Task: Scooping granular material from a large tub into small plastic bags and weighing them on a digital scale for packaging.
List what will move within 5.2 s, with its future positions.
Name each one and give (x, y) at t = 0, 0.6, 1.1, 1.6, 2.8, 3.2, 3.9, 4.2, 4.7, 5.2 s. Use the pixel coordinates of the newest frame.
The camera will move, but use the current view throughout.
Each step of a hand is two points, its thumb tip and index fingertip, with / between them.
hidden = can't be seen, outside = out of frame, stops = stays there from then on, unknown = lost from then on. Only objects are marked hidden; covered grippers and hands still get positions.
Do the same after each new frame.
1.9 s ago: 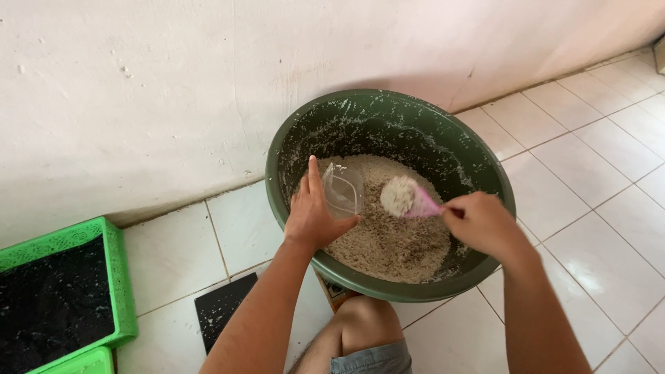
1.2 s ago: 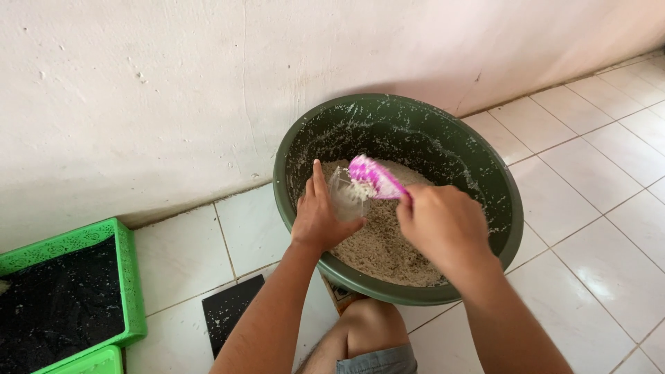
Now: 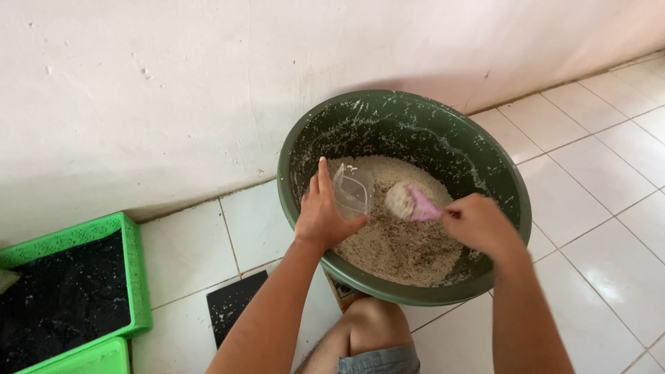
pink plastic scoop: (421, 207) (385, 183) (386, 214) (400, 228) (405, 254) (405, 248) (383, 183) (417, 215) (391, 261) (391, 261)
small clear plastic bag: (352, 192) (350, 195) (349, 193) (349, 191) (350, 193) (350, 193) (348, 196) (351, 195) (339, 215) (356, 204)
left hand: (367, 219)/(319, 160) (368, 221)/(318, 163) (362, 219)/(316, 159) (357, 216)/(318, 159) (360, 217)/(314, 160) (359, 217)/(314, 160) (357, 218)/(314, 161) (360, 223)/(322, 166) (323, 206)/(327, 203) (327, 190)/(328, 189)
right hand: (446, 218)/(457, 240) (413, 203)/(407, 203) (410, 219)/(419, 230) (419, 229)/(434, 241) (420, 249)/(434, 261) (426, 247)/(446, 256) (410, 201)/(408, 209) (444, 234)/(446, 244) (362, 233)/(361, 226) (390, 183)/(384, 187)

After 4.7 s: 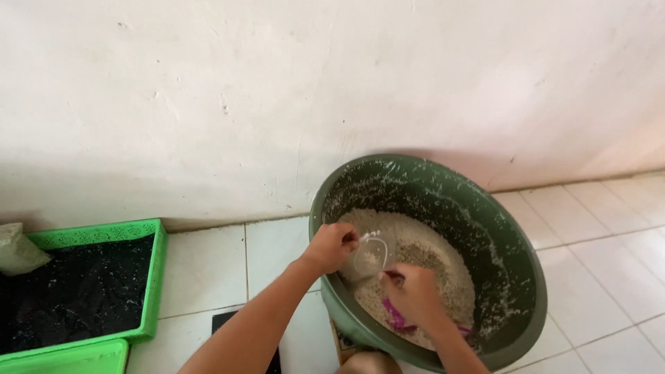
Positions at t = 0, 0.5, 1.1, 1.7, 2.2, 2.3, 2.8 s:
small clear plastic bag: (365, 259) (383, 251) (379, 251) (296, 255) (227, 344) (225, 347) (232, 348)
left hand: (351, 247)/(355, 244) (358, 233)/(359, 232) (366, 234)/(366, 233) (260, 240)/(259, 247) (202, 345)/(205, 341) (202, 349)/(205, 344) (206, 368)/(206, 356)
right hand: (384, 280)/(383, 273) (418, 238)/(412, 241) (405, 248)/(399, 250) (338, 244)/(332, 248) (256, 340)/(250, 343) (254, 344)/(249, 347) (261, 358)/(256, 343)

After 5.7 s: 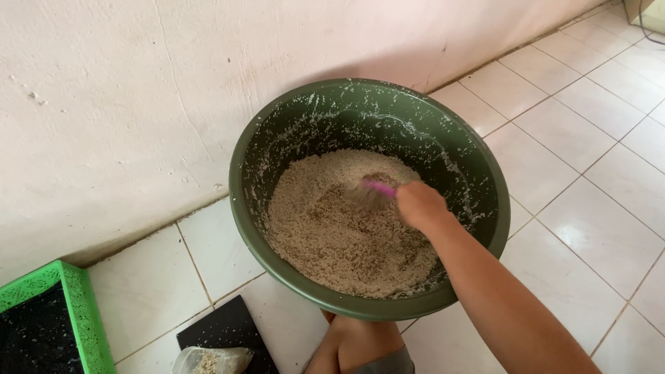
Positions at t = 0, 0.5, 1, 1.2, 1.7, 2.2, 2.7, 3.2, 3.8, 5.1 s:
pink plastic scoop: (381, 188) (361, 225) (365, 221) (369, 217) (367, 217) (253, 302) (182, 355) (181, 368) (313, 191) (322, 216)
right hand: (404, 205)/(407, 211) (382, 223)/(388, 233) (384, 224)/(388, 226) (390, 221)/(396, 230) (393, 221)/(401, 220) (298, 298)/(302, 296) (231, 339)/(227, 334) (235, 336)/(227, 329) (350, 195)/(360, 204) (351, 216)/(361, 231)

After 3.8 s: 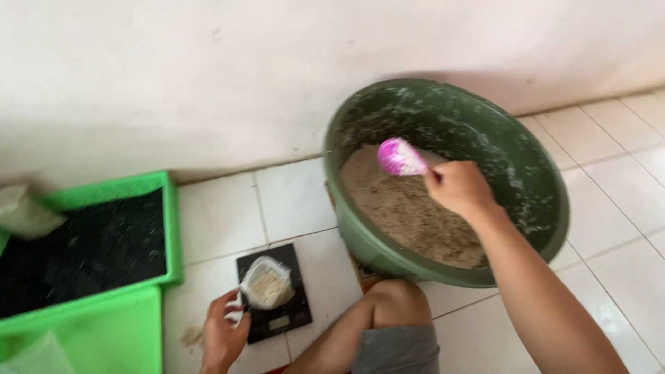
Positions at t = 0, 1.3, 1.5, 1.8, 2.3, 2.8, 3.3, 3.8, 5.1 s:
pink plastic scoop: (408, 161) (405, 186) (379, 191) (316, 233) (281, 261) (300, 230) (415, 164) (409, 205) (399, 177)
left hand: (246, 318)/(238, 293) (246, 308)/(240, 298) (253, 307)/(247, 295) (252, 314)/(246, 291) (250, 314)/(245, 291) (250, 314)/(243, 290) (235, 312)/(228, 302) (231, 309)/(224, 299) (243, 310)/(240, 292)
right hand: (431, 178)/(437, 189) (425, 197)/(430, 214) (405, 205)/(402, 213) (340, 245)/(344, 257) (306, 265)/(308, 266) (328, 244)/(331, 252) (439, 184)/(438, 196) (421, 208)/(435, 222) (418, 195)/(422, 201)

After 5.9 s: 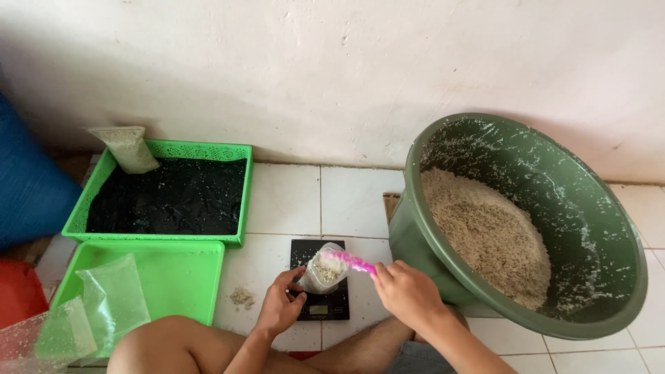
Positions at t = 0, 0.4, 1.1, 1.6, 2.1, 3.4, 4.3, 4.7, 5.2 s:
pink plastic scoop: (353, 261) (392, 228) (473, 213) (467, 222) (488, 202) (354, 256) (460, 233) stops
left hand: (301, 298)/(305, 270) (302, 299)/(304, 271) (288, 288)/(280, 272) (290, 288)/(285, 274) (300, 286)/(294, 272) (305, 288)/(306, 268) (308, 269)/(310, 263) (310, 272)/(313, 266) (303, 266)/(307, 255)
right hand: (376, 274)/(377, 267) (419, 254)/(414, 257) (495, 228)/(492, 241) (489, 233)/(489, 244) (512, 221)/(508, 233) (380, 267)/(379, 255) (363, 264)/(359, 237) (346, 268)/(345, 265) (354, 263)/(354, 260)

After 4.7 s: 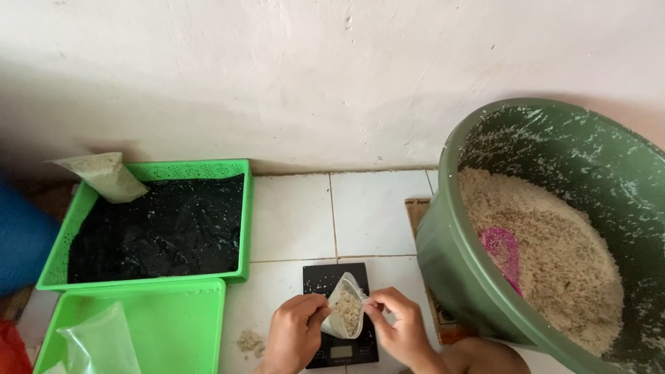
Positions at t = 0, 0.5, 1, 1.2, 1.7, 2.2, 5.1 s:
pink plastic scoop: (503, 258) (503, 258) (503, 258) (503, 258) (503, 258) (503, 258) (525, 217)
small clear plastic bag: (344, 310) (346, 303) (350, 303) (347, 306) (347, 300) (345, 303) (359, 295)
left hand: (323, 315)/(326, 308) (315, 310)/(318, 297) (322, 312)/(326, 301) (317, 314)/(319, 304) (317, 310)/(318, 300) (318, 312)/(323, 304) unknown
right hand: (365, 308)/(364, 305) (375, 304)/(375, 300) (378, 301)/(378, 295) (376, 306)/(374, 298) (375, 299)/(373, 294) (370, 302)/(369, 299) (534, 228)/(538, 246)

